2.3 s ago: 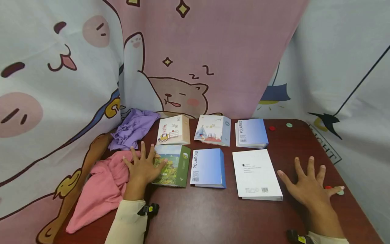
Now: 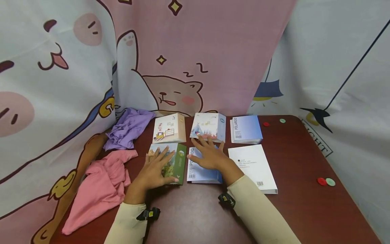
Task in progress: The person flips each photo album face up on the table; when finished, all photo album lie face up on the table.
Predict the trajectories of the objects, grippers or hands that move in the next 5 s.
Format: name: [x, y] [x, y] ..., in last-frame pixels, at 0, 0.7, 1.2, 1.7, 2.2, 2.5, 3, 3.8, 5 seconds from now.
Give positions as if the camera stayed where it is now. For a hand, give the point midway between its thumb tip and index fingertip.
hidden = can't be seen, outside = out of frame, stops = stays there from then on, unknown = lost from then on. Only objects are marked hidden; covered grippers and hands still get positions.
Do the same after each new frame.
left hand: [180, 166] [182, 172] [182, 173] [182, 173] [178, 169] [175, 164] [169, 160] [157, 159] [158, 167]
right hand: [194, 147] [187, 150] [186, 153] [186, 153] [186, 154] [184, 150] [177, 152] [170, 157] [175, 162]

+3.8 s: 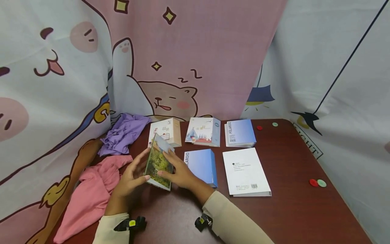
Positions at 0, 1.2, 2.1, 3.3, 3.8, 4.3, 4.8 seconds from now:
left hand: [153, 163] [153, 171] [192, 168] [209, 175] [214, 176] [217, 176] [214, 170]
right hand: [165, 161] [171, 166] [209, 152] [215, 156] [215, 156] [216, 156] [215, 151]

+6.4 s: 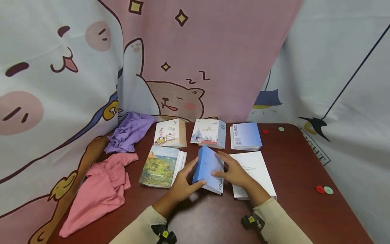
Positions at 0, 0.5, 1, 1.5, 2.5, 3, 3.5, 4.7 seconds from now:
large white photo album: [252, 175] [252, 175] [252, 175] [252, 175] [252, 175] [252, 175] [252, 176] [263, 172]
left hand: [206, 169] [206, 172] [204, 172] [214, 169] [262, 184] [266, 189] [265, 188] [269, 182]
right hand: [218, 163] [216, 167] [214, 167] [229, 162] [267, 155] [266, 156] [266, 156] [278, 152]

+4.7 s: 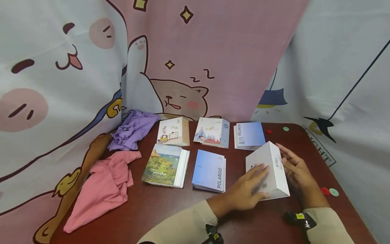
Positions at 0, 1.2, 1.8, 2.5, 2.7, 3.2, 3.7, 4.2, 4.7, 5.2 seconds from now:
large white photo album: [268, 172] [265, 176] [263, 179] stops
left hand: [273, 183] [265, 181] [261, 181] [256, 187] [256, 186] [257, 186] [256, 184] [233, 162] [203, 141] [188, 136]
right hand: [283, 153] [272, 157] [268, 160] [264, 166] [264, 167] [263, 168] [263, 168] [258, 161] [247, 155] [230, 147]

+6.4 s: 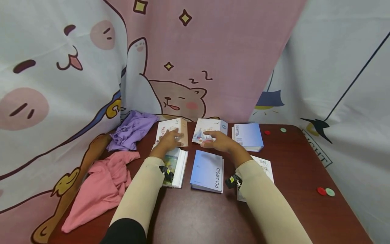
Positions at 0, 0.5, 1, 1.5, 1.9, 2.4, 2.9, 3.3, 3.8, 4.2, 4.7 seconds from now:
peach and white illustrated photo album: [172, 133] [173, 133] [176, 130] [178, 128] [180, 124] [180, 123] [178, 127] [177, 130] stops
left hand: [187, 139] [187, 139] [188, 135] [187, 132] [182, 125] [179, 126] [174, 127] [172, 130] [176, 130] [192, 130] [208, 135]
right hand: [207, 138] [196, 138] [190, 140] [190, 135] [187, 128] [186, 132] [184, 140] [184, 141] [192, 136] [209, 130] [220, 133]

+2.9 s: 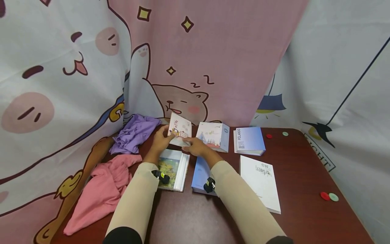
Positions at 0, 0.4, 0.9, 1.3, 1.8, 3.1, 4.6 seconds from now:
left hand: [176, 130] [174, 133] [178, 133] [194, 133] [210, 138] [219, 142] [215, 125]
right hand: [186, 143] [185, 144] [193, 139] [210, 133] [222, 136] [230, 132] [222, 134]

